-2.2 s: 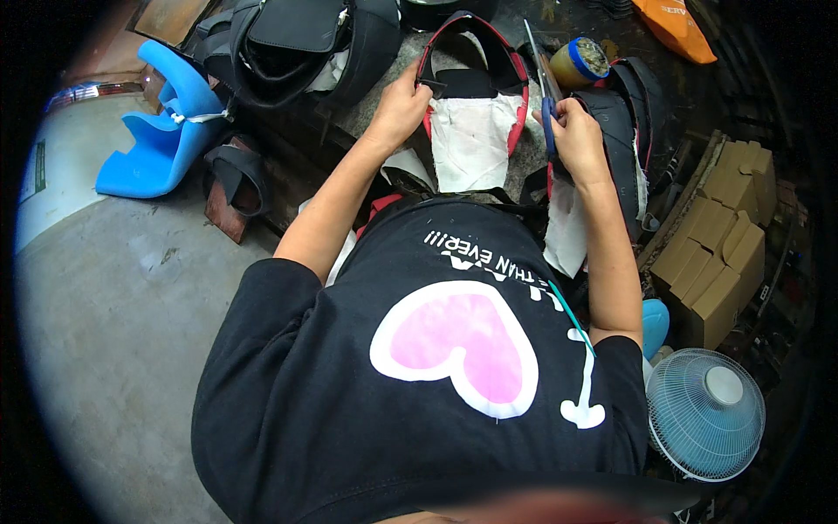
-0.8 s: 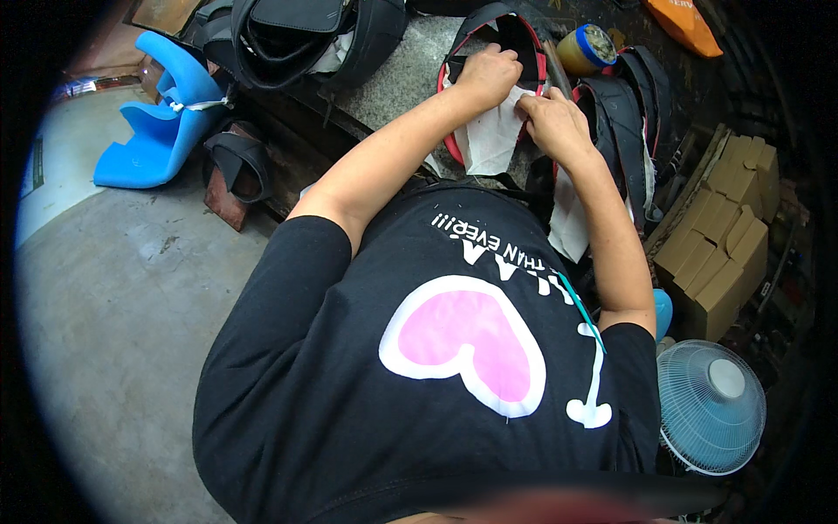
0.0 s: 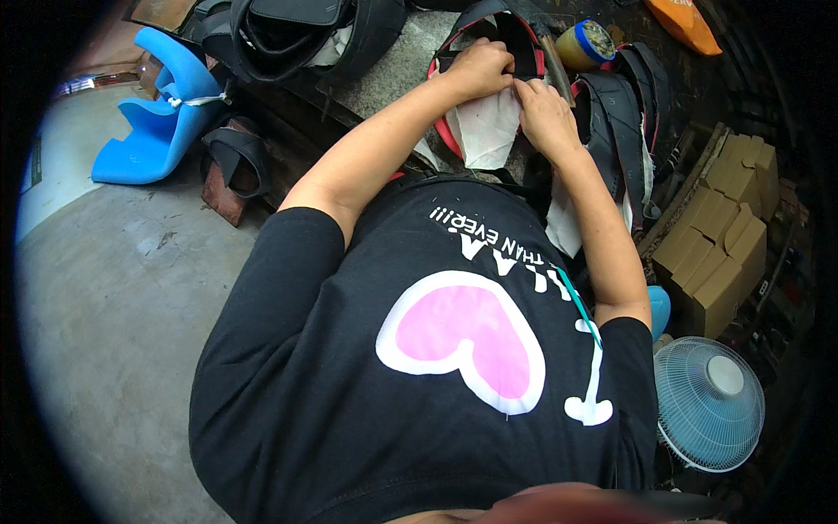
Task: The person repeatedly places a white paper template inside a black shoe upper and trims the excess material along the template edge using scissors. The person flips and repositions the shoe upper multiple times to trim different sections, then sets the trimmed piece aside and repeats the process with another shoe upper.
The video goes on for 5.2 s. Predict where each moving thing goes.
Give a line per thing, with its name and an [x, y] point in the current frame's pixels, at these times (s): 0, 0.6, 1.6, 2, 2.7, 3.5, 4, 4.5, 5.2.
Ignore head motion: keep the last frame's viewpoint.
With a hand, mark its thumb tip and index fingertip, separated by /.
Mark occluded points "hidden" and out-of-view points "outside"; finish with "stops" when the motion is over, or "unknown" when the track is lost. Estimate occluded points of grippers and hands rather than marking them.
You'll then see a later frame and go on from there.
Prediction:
black shoe upper with red edge and white lining: [487, 86] [489, 88] [491, 87] [490, 81] [495, 64] [511, 65] [508, 67] [507, 67] [501, 67]
left hand: [509, 73]/[506, 68] [508, 91]/[509, 87] [498, 102]/[517, 97] [505, 106]/[525, 102] [476, 97]/[482, 90] [492, 83]/[487, 67] [476, 85]/[486, 79] [465, 103]/[472, 95] [467, 94]/[482, 82]
right hand: [524, 101]/[516, 83] [548, 81]/[540, 71] [531, 98]/[533, 87] [531, 90]/[553, 41] [522, 98]/[512, 83] [519, 127]/[510, 110] [517, 128]/[513, 110] [514, 115]/[511, 92] [499, 121]/[499, 97]

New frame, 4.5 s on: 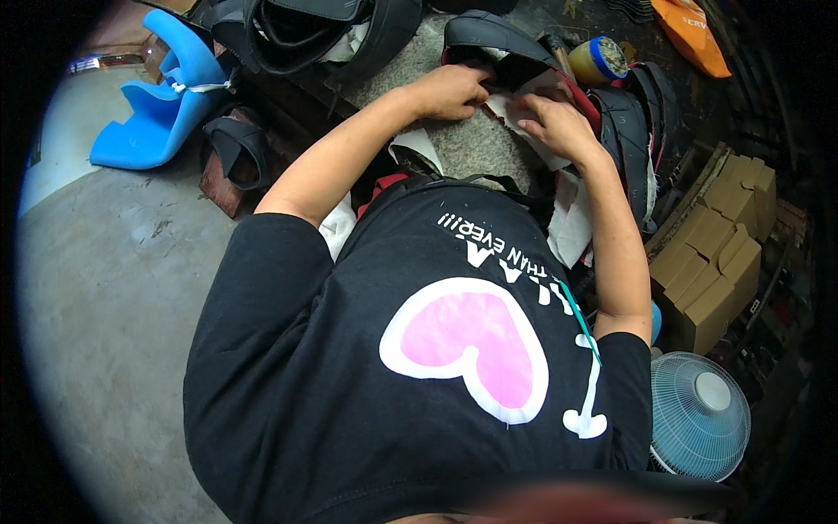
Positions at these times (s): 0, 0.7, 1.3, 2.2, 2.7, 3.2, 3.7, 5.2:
black shoe upper with red edge and white lining: [519, 76] [512, 76] [512, 77] [510, 76] [509, 78] [508, 78] [510, 77] [525, 95]
left hand: [473, 109]/[480, 101] [476, 100]/[492, 89] [477, 106]/[482, 95] [486, 91]/[480, 84] [490, 129]/[491, 114] [478, 136]/[488, 120] [482, 122]/[498, 109] [453, 108]/[474, 93]
right hand: [522, 125]/[521, 101] [506, 129]/[508, 106] [508, 120]/[501, 82] [501, 146]/[489, 114] [520, 115]/[511, 98] [522, 122]/[504, 101] [521, 115]/[511, 97] [582, 98]/[574, 67]

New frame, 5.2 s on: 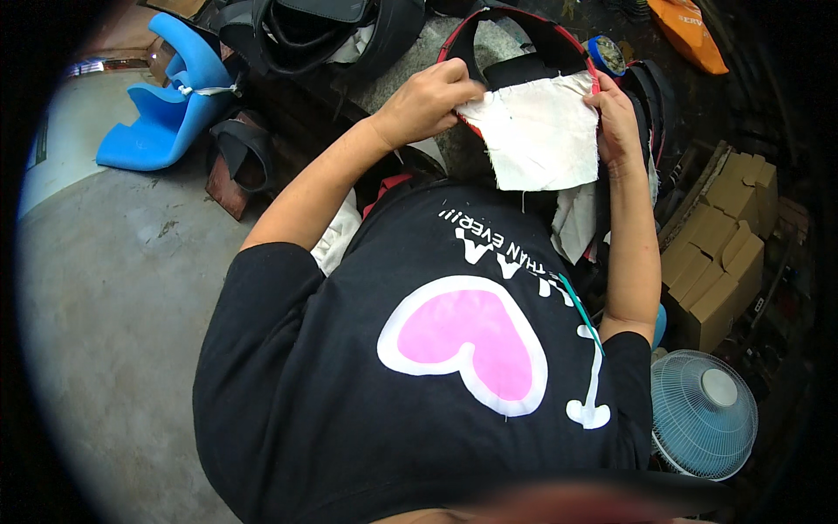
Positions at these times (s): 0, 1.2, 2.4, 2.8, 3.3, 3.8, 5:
black shoe upper with red edge and white lining: [526, 94] [499, 98] [417, 70] [459, 38] [504, 28] [498, 54] [471, 97]
blue-handled scissors: hidden hidden [539, 108] [535, 98] [600, 116] [598, 130] [611, 151]
left hand: [457, 108]/[477, 92] [458, 115]/[482, 106] [432, 29]/outside outside outside [460, 7]/outside [466, 68]/[508, 50]
right hand: [582, 96]/[574, 66] [519, 112]/[515, 98] [565, 121]/[571, 120] [549, 121]/[561, 120] [584, 137]/[585, 99] [578, 149]/[587, 135] [610, 195]/[610, 176]

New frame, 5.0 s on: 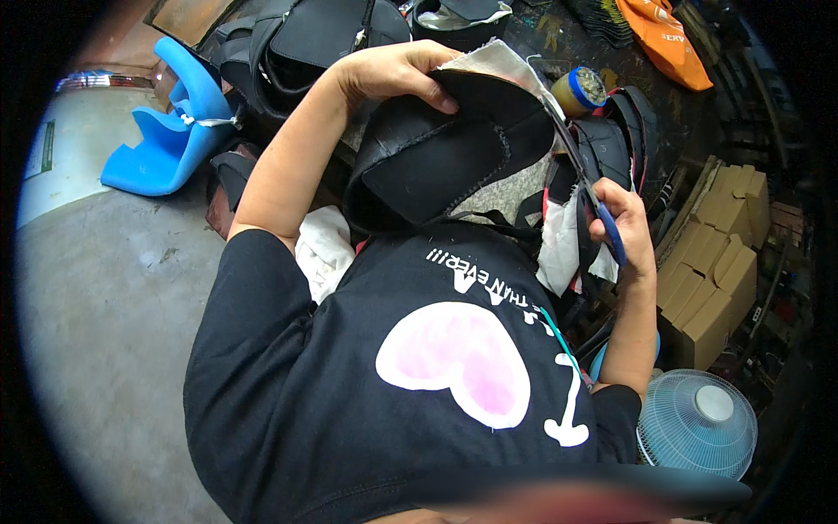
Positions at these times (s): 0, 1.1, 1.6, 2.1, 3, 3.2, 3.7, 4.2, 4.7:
black shoe upper with red edge and white lining: [452, 141] [451, 166] [446, 170] [451, 180] [456, 185] [499, 139] [501, 132] [513, 44] [501, 86]
blue-handled scissors: [588, 186] [584, 198] [572, 192] [563, 198] [565, 208] [613, 149] [622, 161] [615, 175] [588, 173]
left hand: [446, 114]/[487, 93] [473, 148]/[497, 128] [467, 157]/[482, 131] [452, 172]/[473, 147] [459, 178]/[475, 161] [485, 111]/[495, 102] [492, 189]/[524, 183] outside [451, 22]/[460, 15]
right hand: [585, 230]/[589, 209] [577, 220]/[594, 214] [570, 217]/[591, 211] [554, 220]/[573, 207] [557, 221]/[567, 214] [600, 169]/[595, 179] [619, 178]/[602, 185] [593, 200]/[606, 177] [568, 200]/[579, 180]

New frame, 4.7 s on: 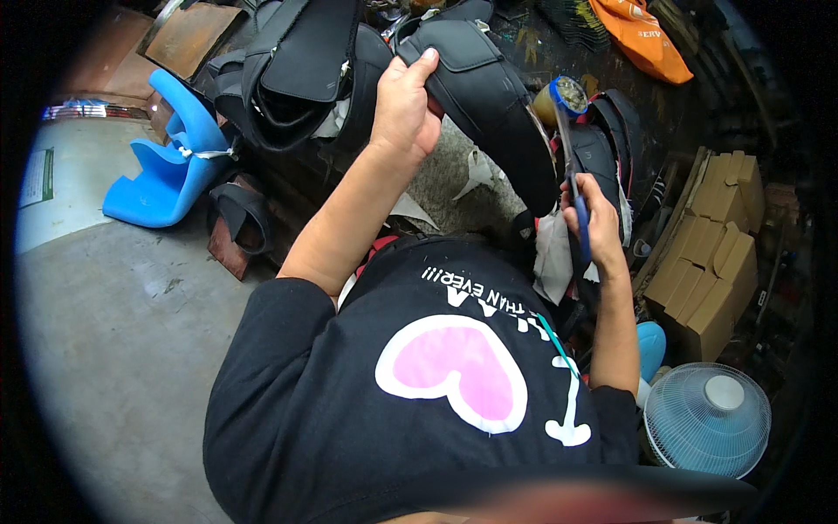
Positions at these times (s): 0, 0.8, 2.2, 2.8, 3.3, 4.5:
black shoe upper with red edge and white lining: [482, 105] [461, 97] [453, 136] [453, 148] [463, 150] [475, 149]
blue-handled scissors: [574, 181] [561, 215] [555, 187] [543, 191] [520, 109] [516, 111]
left hand: [429, 48]/[437, 40] [402, 50]/[402, 25] [396, 174]/[395, 134] [460, 197]/[458, 175] [437, 178]/[450, 166] [450, 214]/[466, 188]
right hand: [557, 209]/[566, 189] [551, 239]/[553, 223] [559, 202]/[582, 199] [552, 213]/[577, 208] [524, 123]/[537, 114] [497, 184]/[477, 171]

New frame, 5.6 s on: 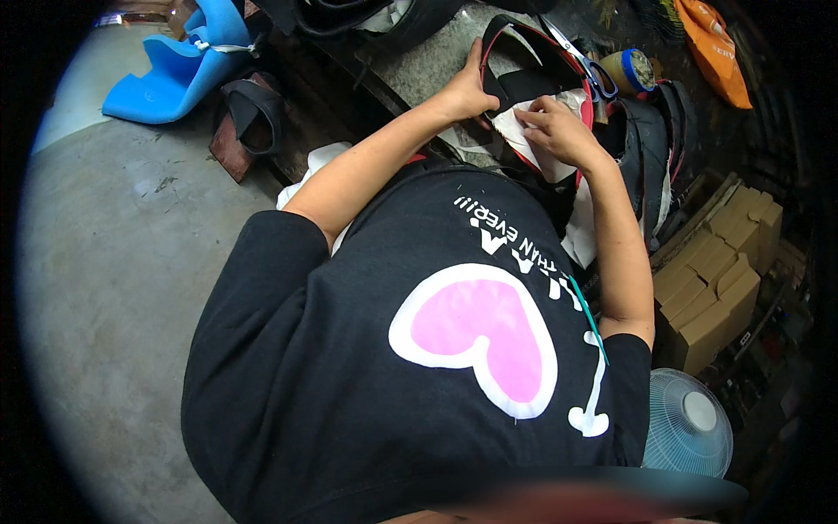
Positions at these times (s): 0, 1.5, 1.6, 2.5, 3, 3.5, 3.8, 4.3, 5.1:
black shoe upper with red edge and white lining: [537, 94] [522, 97] [522, 98] [516, 95] [515, 92] [536, 86] [533, 69] [497, 89] [359, 208]
blue-handled scissors: [584, 65] [611, 69] [614, 80] [531, 148] [534, 158] [632, 113] [615, 68] [557, 95] [561, 98]
left hand: [497, 101]/[472, 35] [497, 102]/[504, 99] [498, 102]/[503, 100] [505, 86]/[499, 85] [505, 82]/[501, 80] [509, 112]/[514, 111] [481, 73]/[497, 54] [453, 82]/[452, 50] [363, 175]/[368, 153]
right hand: [525, 128]/[518, 113] [613, 92]/[611, 82] [618, 103]/[612, 91] [535, 171]/[567, 171] [533, 173]/[560, 168] [633, 131]/[648, 146] [615, 81]/[606, 94] [562, 121]/[584, 110] [562, 121]/[581, 112]

